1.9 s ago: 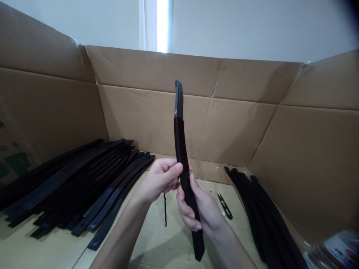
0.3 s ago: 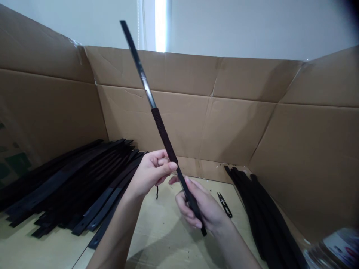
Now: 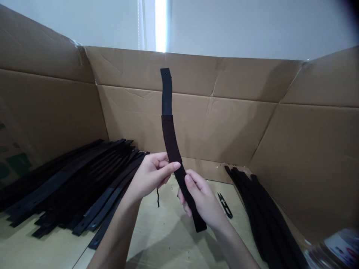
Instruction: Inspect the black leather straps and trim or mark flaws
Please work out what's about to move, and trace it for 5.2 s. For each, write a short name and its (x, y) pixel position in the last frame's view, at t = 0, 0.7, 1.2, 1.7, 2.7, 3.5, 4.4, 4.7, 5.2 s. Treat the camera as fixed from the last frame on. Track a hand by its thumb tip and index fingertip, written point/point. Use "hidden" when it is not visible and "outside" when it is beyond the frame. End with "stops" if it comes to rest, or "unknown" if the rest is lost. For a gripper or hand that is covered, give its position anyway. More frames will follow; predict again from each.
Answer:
black curved strap with dark brown wrapped middle: (173, 153) (165, 153) (166, 149) (170, 155) (179, 161) (183, 159) (175, 150) stops
left hand: (181, 163)/(176, 171) (182, 165)/(171, 174) (180, 172)/(185, 168) (184, 168)/(174, 176) (178, 170)/(180, 181) (180, 169)/(189, 168) (185, 163)/(182, 169) (182, 167)/(186, 166) (180, 167)/(185, 164)
right hand: (184, 173)/(179, 184) (178, 180)/(172, 185) (183, 177)/(176, 188) (180, 178)/(170, 184) (188, 173)/(179, 183) (191, 170)/(182, 180) (186, 170)/(179, 181) (184, 171)/(181, 180) (186, 172)/(182, 166)

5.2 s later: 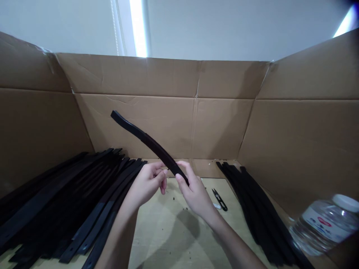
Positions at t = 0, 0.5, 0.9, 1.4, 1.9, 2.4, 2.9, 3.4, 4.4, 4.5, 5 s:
black curved strap with dark brown wrapped middle: (163, 155) (163, 156) (164, 155) (166, 152) (168, 157) (167, 152) (169, 152) (172, 162) (171, 157) (170, 155) (167, 153)
left hand: (172, 171)/(177, 166) (171, 171)/(176, 165) (172, 170)/(177, 163) (175, 169)/(178, 167) (176, 173)/(180, 170) (173, 171)/(179, 165) (176, 170)/(179, 169) (176, 174)/(181, 175) (179, 172)/(169, 174) (180, 172)/(170, 174) (177, 172)/(178, 177)
right hand: (178, 175)/(174, 169) (178, 175)/(175, 164) (178, 174)/(177, 164) (177, 173)/(174, 181) (180, 176)/(178, 190) (178, 173)/(175, 182) (180, 171)/(178, 185) (181, 171)/(174, 191) (182, 169)/(169, 187) (182, 168)/(170, 188) (180, 169)/(174, 191)

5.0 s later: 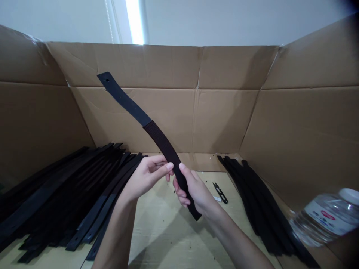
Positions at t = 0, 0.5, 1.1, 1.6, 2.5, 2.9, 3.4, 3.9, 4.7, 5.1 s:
black curved strap with dark brown wrapped middle: (165, 146) (154, 165) (146, 211) (153, 206) (150, 202) (147, 201) (149, 203) (146, 203) stops
white pen-shaped tool: (217, 199) (217, 199) (217, 199) (217, 199) (203, 194) (180, 209) (176, 217) (175, 219) (173, 221) (172, 221)
left hand: (175, 166)/(177, 171) (170, 189)/(175, 174) (172, 222)/(171, 226) (172, 210)/(170, 218) (168, 206)/(165, 213) (163, 199)/(163, 211) (165, 204)/(164, 216) (166, 204)/(163, 215) (167, 204)/(162, 218) (168, 205)/(163, 221)
right hand: (179, 163)/(173, 185) (173, 175)/(175, 202) (172, 224)/(178, 247) (173, 213)/(178, 240) (206, 193)/(204, 193) (186, 211)/(181, 207) (182, 221)/(176, 215) (183, 224)/(175, 218) (181, 226)/(174, 221) (179, 226)/(172, 221)

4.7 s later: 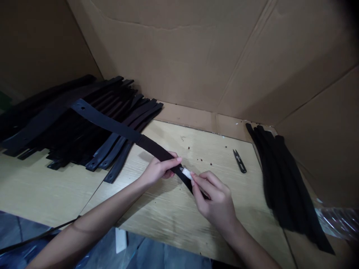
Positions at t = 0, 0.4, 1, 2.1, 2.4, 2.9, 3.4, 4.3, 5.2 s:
black curved strap with dark brown wrapped middle: (158, 151) (159, 153) (157, 151) (157, 152) (157, 152) (160, 153) (161, 154) (158, 149) (164, 140)
white pen-shaped tool: (194, 180) (194, 182) (192, 181) (194, 180) (199, 177) (225, 159) (226, 162) stops
left hand: (183, 158)/(175, 169) (185, 160)/(177, 173) (180, 154)/(176, 168) (182, 157)/(178, 170) (182, 158)/(176, 169) (180, 164)/(173, 165) (183, 169)/(170, 167) (175, 148)/(171, 150) (178, 151)/(184, 151)
right hand: (196, 182)/(189, 176) (194, 182)/(187, 176) (194, 184)/(187, 174) (194, 181)/(188, 173) (198, 177)/(193, 172) (223, 158)/(221, 155) (224, 162)/(221, 154) (184, 183)/(180, 182) (187, 179)/(183, 174)

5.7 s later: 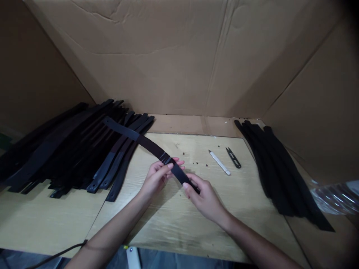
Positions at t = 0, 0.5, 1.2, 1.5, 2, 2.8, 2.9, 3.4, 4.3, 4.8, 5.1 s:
left hand: (174, 163)/(178, 159) (173, 161)/(176, 158) (170, 158)/(173, 156) (170, 159)/(174, 158) (174, 166)/(175, 156) (164, 154)/(165, 153) (165, 155)/(165, 154) (157, 150)/(162, 150) (156, 150)/(161, 149) (149, 147)/(156, 147) (152, 148)/(159, 149)

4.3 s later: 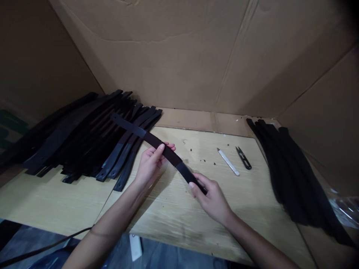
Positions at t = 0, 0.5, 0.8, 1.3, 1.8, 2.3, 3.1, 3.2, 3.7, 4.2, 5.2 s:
left hand: (165, 144)/(169, 144) (158, 140)/(165, 141) (161, 142)/(167, 143) (157, 141)/(164, 142) (151, 138)/(157, 138) (154, 140)/(161, 141) (152, 139)/(157, 140) (153, 140)/(158, 141) (145, 136)/(151, 137) (148, 138)/(154, 139) (136, 135)/(147, 135)
right hand: (191, 183)/(186, 180) (190, 183)/(187, 179) (190, 183)/(186, 179) (190, 184)/(187, 180) (189, 185)/(185, 180) (190, 184)/(186, 180) (189, 185)/(186, 182) (189, 185)/(186, 182) (188, 186)/(185, 182) (189, 184)/(185, 182) (186, 186)/(185, 189)

